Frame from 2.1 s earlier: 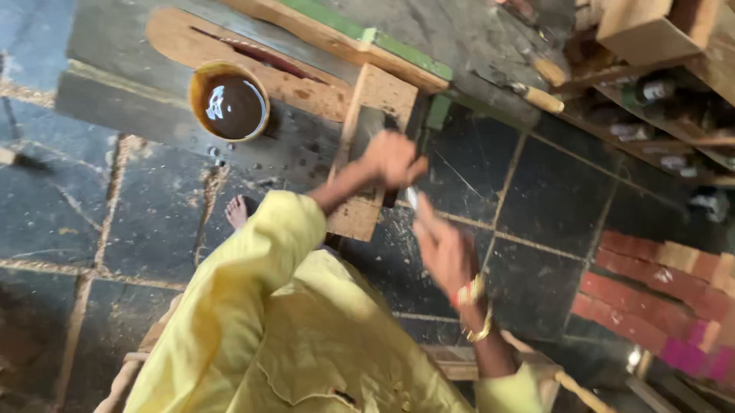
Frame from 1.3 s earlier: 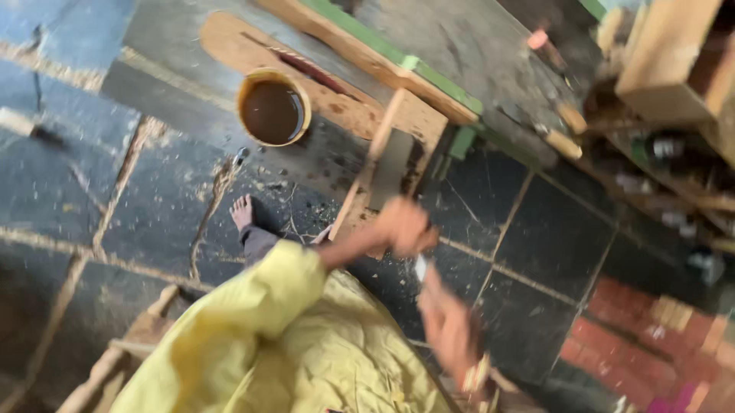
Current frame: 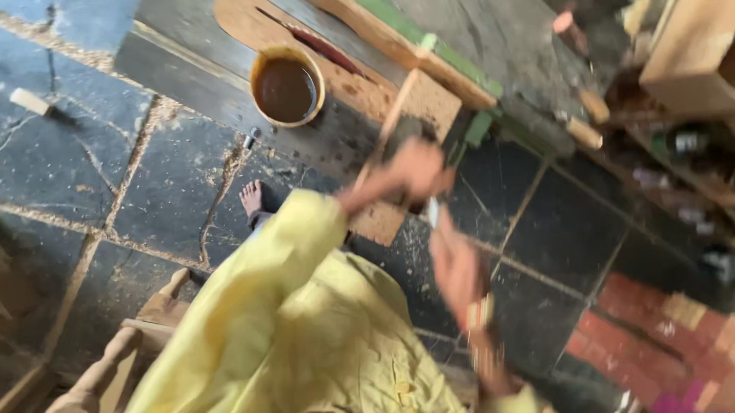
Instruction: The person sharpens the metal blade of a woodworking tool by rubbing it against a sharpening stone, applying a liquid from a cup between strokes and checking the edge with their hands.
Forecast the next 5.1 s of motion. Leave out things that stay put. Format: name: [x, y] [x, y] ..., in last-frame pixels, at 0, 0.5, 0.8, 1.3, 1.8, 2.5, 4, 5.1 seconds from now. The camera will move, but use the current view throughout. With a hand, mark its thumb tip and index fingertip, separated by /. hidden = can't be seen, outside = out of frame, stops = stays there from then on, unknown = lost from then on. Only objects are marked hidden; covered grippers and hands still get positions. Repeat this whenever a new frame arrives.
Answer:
wide chisel with wooden handle: [433, 205] [432, 211] [447, 179] [414, 253] [424, 209] [426, 234] [452, 286] [447, 290]
left hand: [453, 178]/[427, 179] [456, 168]/[432, 167] [462, 166]/[439, 165] [442, 211]/[413, 207] [440, 178]/[408, 182] [436, 207]/[413, 202] [455, 183]/[455, 165] [446, 274]/[445, 248]
right hand: [436, 239]/[443, 208] [425, 273]/[437, 243] [443, 234]/[452, 206] [417, 288]/[426, 253] [431, 245]/[436, 215] [427, 267]/[437, 235] [432, 326]/[469, 333] [453, 317]/[487, 331]

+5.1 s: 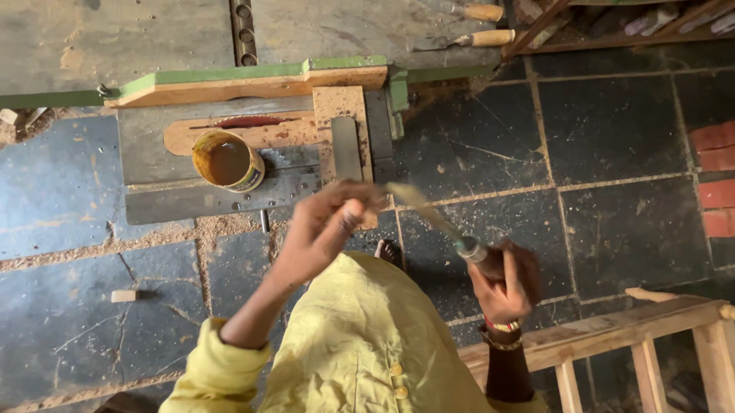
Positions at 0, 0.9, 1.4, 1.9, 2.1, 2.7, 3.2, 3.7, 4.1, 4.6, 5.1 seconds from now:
wide chisel with wooden handle: [452, 234] [456, 258] [446, 262] [428, 241] [378, 195] [299, 158] [310, 176] [390, 221] [380, 217] [379, 245] [380, 242]
left hand: [357, 207]/[377, 198] [333, 288]/[372, 251] [347, 264]/[361, 256] [285, 229]/[319, 238] [202, 259]/[234, 256] [181, 311]/[201, 295] [213, 284]/[234, 274] [385, 244]/[376, 218] [402, 259]/[396, 233] [374, 231]/[378, 216] [372, 228]/[375, 215]
right hand: [476, 252]/[505, 242] [504, 216]/[521, 220] [508, 216]/[521, 226] [475, 209]/[490, 209] [420, 198]/[418, 178] [344, 172]/[331, 141] [344, 198]/[348, 172] [403, 273]/[411, 246] [395, 294]/[403, 260] [377, 288]/[393, 244] [378, 256]/[387, 215]

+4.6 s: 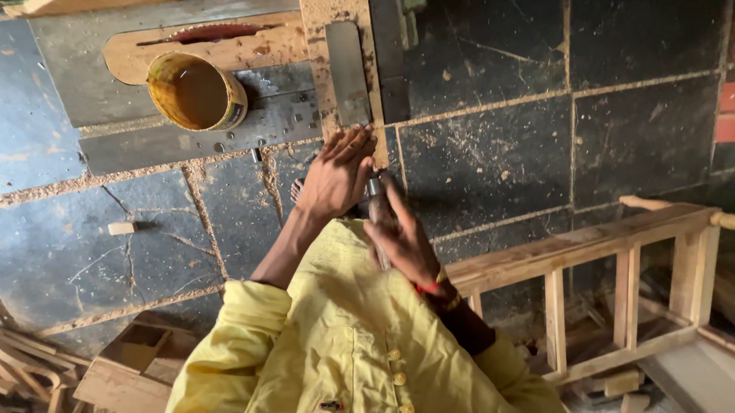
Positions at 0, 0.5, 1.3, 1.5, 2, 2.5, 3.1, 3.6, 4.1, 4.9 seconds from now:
wide chisel with wooden handle: [372, 177] [373, 173] [378, 150] [376, 171] [378, 133] [376, 124] [365, 176] [367, 156] [370, 127] [380, 123]
left hand: [366, 160]/[371, 140] [363, 158]/[368, 139] [366, 124]/[367, 122] [366, 143]/[369, 121] [372, 106]/[372, 102] [363, 97]/[360, 105] [352, 146]/[355, 131] [353, 125]/[356, 115] [359, 101]/[355, 111] [372, 104]/[370, 100]
right hand: [370, 227]/[389, 176] [371, 189]/[381, 140] [376, 171]/[381, 163] [373, 186]/[379, 173] [375, 157]/[385, 137] [376, 148]/[382, 137] [365, 206]/[371, 188] [364, 176]/[370, 166] [364, 145]/[374, 135] [378, 153]/[389, 144]

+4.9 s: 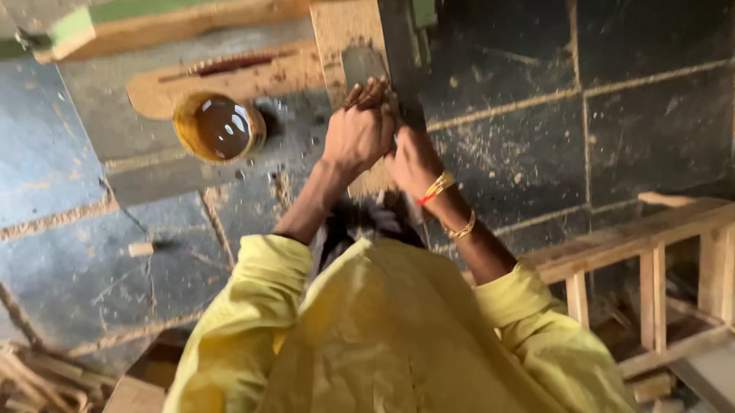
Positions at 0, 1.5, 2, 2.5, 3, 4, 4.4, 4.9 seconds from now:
wide chisel with wooden handle: [394, 135] [392, 180] [376, 142] [387, 181] [390, 208] [385, 140] [382, 150] [377, 167]
left hand: [388, 120]/[384, 114] [378, 157]/[379, 152] [373, 123]/[365, 129] [382, 147]/[375, 139] [377, 173]/[375, 154] [374, 111]/[370, 114] [374, 132]/[369, 140] [363, 143]/[360, 128]
right hand: [392, 164]/[403, 155] [388, 198]/[395, 182] [369, 171]/[378, 159] [385, 207]/[385, 180] [379, 229]/[383, 200] [388, 209]/[391, 184] [393, 172]/[401, 171] [375, 185]/[383, 166]

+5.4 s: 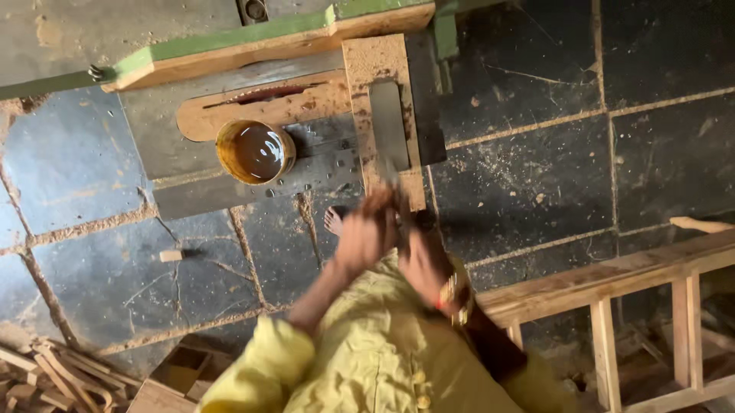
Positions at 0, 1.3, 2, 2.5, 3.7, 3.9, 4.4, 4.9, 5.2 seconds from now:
wide chisel with wooden handle: [401, 227] [488, 225] [538, 245] [529, 242] [531, 332] [534, 334] [542, 327] [543, 306] [472, 224]
gray rectangular sharpening stone: [389, 126] [389, 126] [356, 98] [395, 134] stops
left hand: [389, 200]/[392, 183] [398, 181]/[398, 151] [376, 130]/[335, 100] [434, 246]/[446, 204] outside/[462, 359] outside/[464, 363] outside/[470, 355] [449, 386]/[476, 329] [380, 295]/[401, 247]
right hand: [406, 245]/[404, 204] [473, 248]/[509, 202] [513, 247]/[570, 237] [537, 229]/[547, 222] [531, 256]/[531, 268] [531, 257]/[533, 267] [532, 247]/[533, 262] [529, 237]/[529, 251] [491, 215]/[476, 204]

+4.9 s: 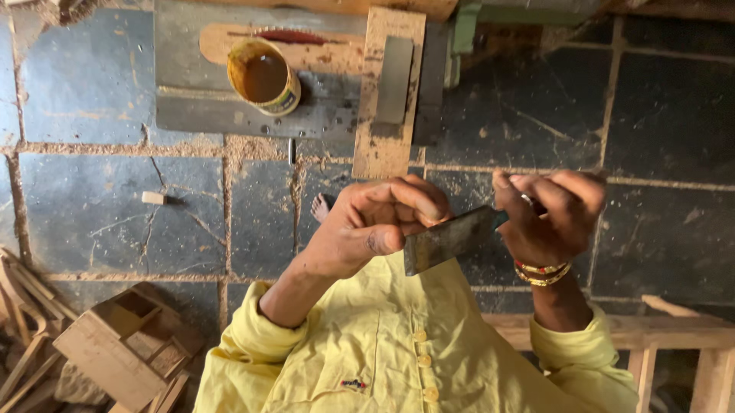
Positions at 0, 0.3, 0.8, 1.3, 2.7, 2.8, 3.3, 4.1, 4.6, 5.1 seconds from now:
wide chisel with wooden handle: [494, 219] [450, 159] [407, 116] [381, 89] [536, 156] [533, 152] [554, 130] [571, 151] [565, 115] [539, 142]
left hand: [390, 240]/[428, 217] [350, 180]/[380, 152] [285, 189]/[308, 186] [276, 155]/[295, 150] [568, 105]/[553, 94] [567, 97]/[552, 92] [581, 95]/[582, 86] [585, 108]/[558, 133] [581, 77]/[555, 101] [550, 106]/[523, 129]
right hand: [497, 180]/[494, 183] [469, 160]/[458, 131] [397, 88]/[382, 84] [387, 93]/[388, 97] [544, 158]/[548, 162] [546, 148]/[557, 156] [575, 154]/[576, 154] [591, 160]/[590, 160] [573, 125]/[584, 134] [547, 161]/[550, 155]

